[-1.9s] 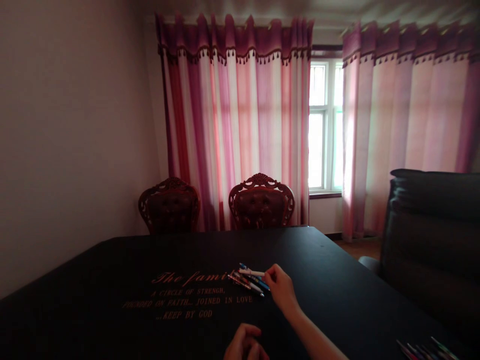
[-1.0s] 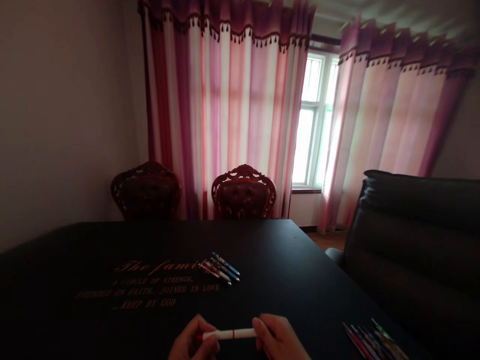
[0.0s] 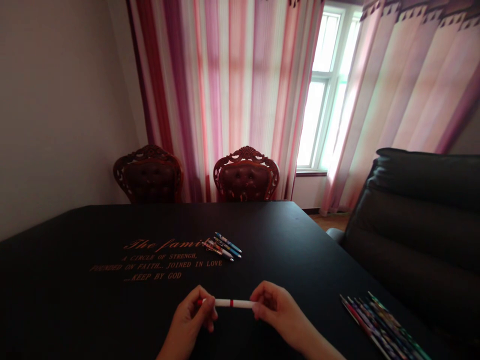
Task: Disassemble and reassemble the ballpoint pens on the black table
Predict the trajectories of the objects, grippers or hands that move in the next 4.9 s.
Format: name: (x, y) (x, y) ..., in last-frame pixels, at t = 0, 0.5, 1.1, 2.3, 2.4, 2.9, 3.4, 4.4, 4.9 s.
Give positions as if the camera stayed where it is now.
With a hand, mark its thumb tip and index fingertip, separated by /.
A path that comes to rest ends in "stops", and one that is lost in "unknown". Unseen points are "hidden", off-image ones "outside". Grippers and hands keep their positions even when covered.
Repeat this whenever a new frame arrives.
white pen upper barrel: (218, 303) (210, 294) (213, 304) hidden hidden hidden hidden (213, 302) (213, 298)
white pen lower barrel with red ring: (244, 304) (254, 294) (261, 294) (268, 277) (272, 276) (263, 303) (272, 333) (261, 312) (257, 304)
left hand: (216, 294)/(213, 312) (208, 285)/(205, 308) (214, 306)/(217, 304) (222, 323)/(235, 303) (223, 323)/(234, 303) (221, 322)/(231, 304) (219, 316)/(225, 303) (204, 298)/(208, 292) (209, 303)/(208, 305)
right hand: (251, 302)/(252, 305) (262, 292)/(263, 292) (268, 289)/(268, 289) (276, 272)/(275, 266) (279, 271)/(278, 264) (273, 292)/(270, 292) (261, 289)/(256, 288) (267, 310)/(267, 304) (271, 281)/(271, 288)

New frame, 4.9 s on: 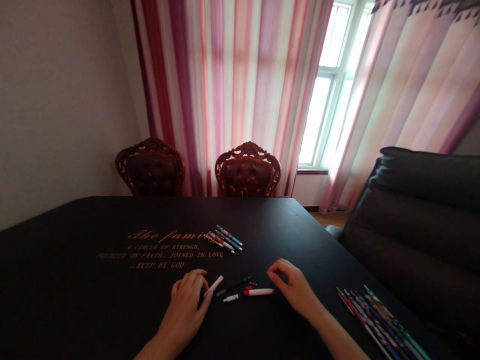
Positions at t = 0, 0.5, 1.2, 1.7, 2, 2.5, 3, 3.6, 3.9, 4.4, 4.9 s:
white pen upper barrel: (215, 286) (207, 266) (209, 270) (211, 272) (211, 272) (211, 272) (228, 291) (232, 298) (231, 298) (219, 283) (227, 287)
small red pen plunger: (248, 287) (248, 287) hidden hidden hidden (244, 279) (250, 275) (237, 288) (236, 286) hidden hidden
small white pen click piece: (231, 298) (231, 298) (231, 298) (231, 298) (231, 298) (231, 298) (231, 298) (230, 299) (230, 299) (229, 300) (243, 280)
left hand: (211, 290)/(209, 292) (207, 272)/(210, 272) (210, 273)/(215, 274) (211, 273)/(216, 277) (211, 275)/(217, 278) (211, 275)/(216, 278) (227, 299)/(226, 302) (230, 305)/(230, 311) (229, 303)/(230, 310) (221, 287)/(222, 291) (222, 291)/(225, 296)
right hand: (271, 272)/(270, 278) (262, 289)/(258, 288) (254, 285)/(253, 290) (254, 283)/(255, 288) (251, 283)/(251, 286) (250, 276)/(251, 282) (253, 272)/(254, 273) (242, 286)/(242, 291) (243, 286)/(238, 288) (236, 295)/(234, 299) (251, 282)/(249, 284)

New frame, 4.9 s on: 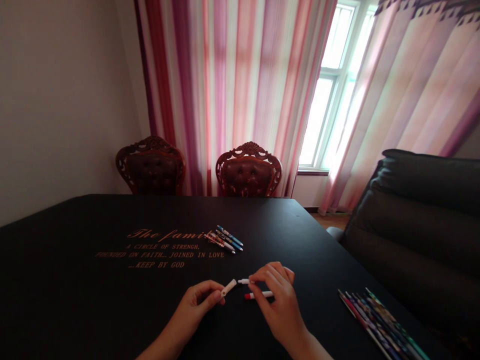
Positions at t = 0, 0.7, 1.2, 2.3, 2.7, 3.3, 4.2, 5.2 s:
white pen upper barrel: (229, 288) (229, 292) (231, 294) (216, 276) (219, 277) (225, 287) (212, 274) (220, 284)
black ink refill: hidden hidden hidden (229, 274) (236, 271) (239, 277) (224, 261) (237, 272)
small metal pen spring: (254, 283) (254, 283) (254, 283) (254, 283) (254, 283) (254, 283) (254, 283) (255, 263)
left hand: (224, 292)/(227, 297) (225, 292)/(229, 301) (226, 295)/(230, 303) (212, 278)/(217, 281) (213, 278)/(218, 281) (220, 284)/(225, 290) (212, 279)/(218, 280) (221, 288)/(222, 293)
right hand: (253, 283)/(252, 285) (253, 285)/(244, 282) (253, 289)/(244, 289) (241, 273)/(235, 275) (253, 270)/(246, 275) (257, 275)/(245, 278) (267, 263)/(263, 265) (266, 259)/(264, 256)

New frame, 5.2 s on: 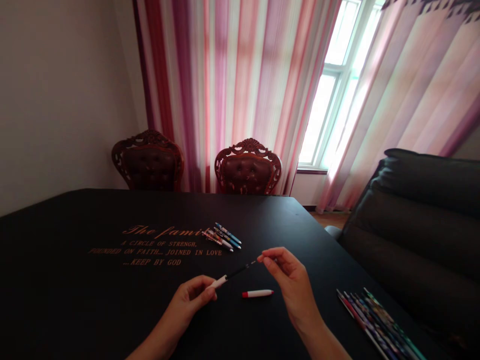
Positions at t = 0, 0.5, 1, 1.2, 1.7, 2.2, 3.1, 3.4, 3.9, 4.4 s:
white pen upper barrel: (217, 283) (218, 285) (214, 278) (213, 276) (215, 280) (216, 282) (221, 292) (220, 294) (219, 297) (217, 288)
white pen lower barrel with red ring: (258, 293) (258, 293) (258, 293) (258, 294) (275, 255) (272, 258) (248, 281) (248, 281) (246, 290) (242, 281)
black ink refill: (235, 272) (235, 275) (231, 266) (229, 262) (233, 267) (234, 270) hidden hidden hidden hidden
small metal pen spring: (253, 263) (251, 267) (246, 255) (243, 251) (247, 256) (249, 261) hidden hidden hidden hidden
left hand: (218, 287)/(219, 293) (219, 289)/(219, 294) (215, 283)/(218, 286) (213, 281)/(217, 284) (215, 283)/(218, 286) (216, 286)/(218, 289) (221, 298)/(221, 301) (222, 298)/(222, 303) (220, 300)/(221, 301) (217, 291)/(219, 290)
right hand: (265, 258)/(263, 255) (261, 262)/(258, 259) (253, 271)/(253, 273) (265, 303)/(260, 293) (280, 258)/(279, 256) (275, 260)/(274, 258) (252, 281)/(254, 279) (251, 283)/(253, 279) (248, 269)/(258, 304) (250, 274)/(253, 284)

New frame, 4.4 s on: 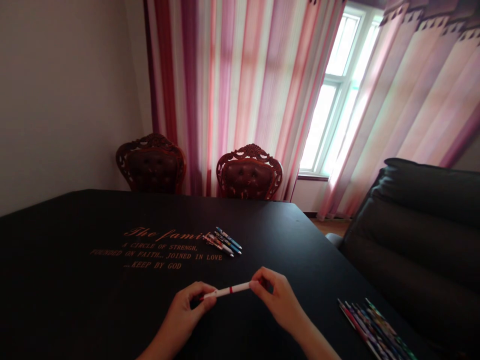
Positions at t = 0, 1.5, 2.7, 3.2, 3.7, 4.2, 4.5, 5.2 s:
white pen upper barrel: (217, 293) (216, 294) (218, 284) (216, 283) (248, 260) (396, 317) (390, 318) hidden
white pen lower barrel with red ring: (242, 287) (243, 292) (244, 285) (239, 290) (272, 280) (428, 353) (422, 354) hidden
left hand: (217, 296)/(219, 295) (216, 297)/(219, 294) (206, 279)/(213, 277) (202, 275)/(211, 274) (205, 277)/(210, 270) (208, 283)/(214, 281) (210, 282)/(215, 282) (212, 283)/(219, 289)
right hand: (250, 280)/(253, 290) (247, 282)/(254, 307) (248, 279)/(252, 293) (242, 291)/(241, 292) (269, 283)/(269, 285) outside outside (350, 316)/(343, 308)

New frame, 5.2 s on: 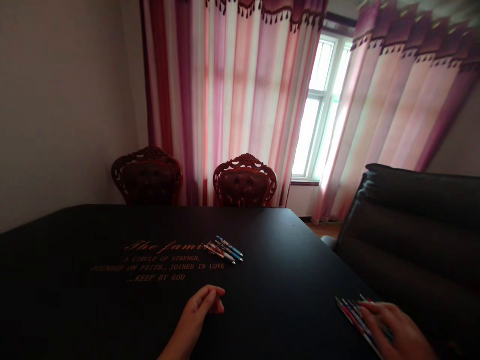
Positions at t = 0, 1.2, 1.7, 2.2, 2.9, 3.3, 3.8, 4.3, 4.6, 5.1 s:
patterned pen barrel: (215, 252) (211, 265) (232, 309) (238, 313) (238, 310) (238, 308) (234, 299) (221, 297) (218, 296) (224, 303)
black pen grip section: hidden (228, 269) (250, 303) (255, 310) (254, 309) (258, 305) (261, 295) (267, 291) (266, 290) (274, 284)
dark ink refill with gray end: hidden hidden hidden hidden hidden hidden (246, 298) (247, 306) (244, 307) (238, 308)
right hand: (347, 311)/(341, 304) (235, 267)/(236, 274) (256, 289)/(261, 306) (258, 298)/(263, 321) (258, 309)/(256, 308) (258, 303)/(254, 303) (265, 296)/(264, 295) (270, 287)/(267, 290) (272, 286)/(269, 284) (277, 280)/(275, 284)

